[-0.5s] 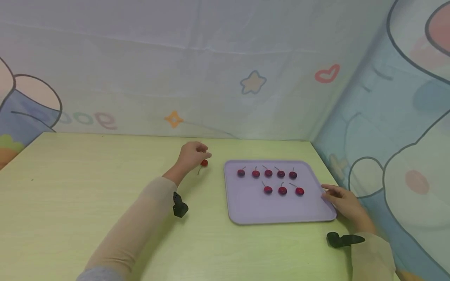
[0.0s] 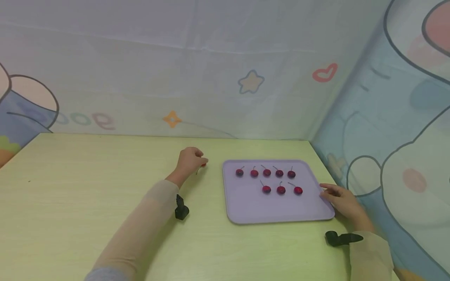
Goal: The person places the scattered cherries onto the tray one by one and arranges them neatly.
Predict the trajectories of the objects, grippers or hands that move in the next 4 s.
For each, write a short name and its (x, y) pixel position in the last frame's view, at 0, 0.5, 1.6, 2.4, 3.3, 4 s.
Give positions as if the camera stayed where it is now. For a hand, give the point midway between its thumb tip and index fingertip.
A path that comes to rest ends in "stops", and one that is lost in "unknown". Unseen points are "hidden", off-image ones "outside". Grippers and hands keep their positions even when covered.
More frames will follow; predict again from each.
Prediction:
red cherry with stem: (203, 164) hidden hidden hidden (228, 163) (246, 178)
left hand: (205, 157) (205, 160) (204, 161) (205, 161) (230, 164) (247, 179)

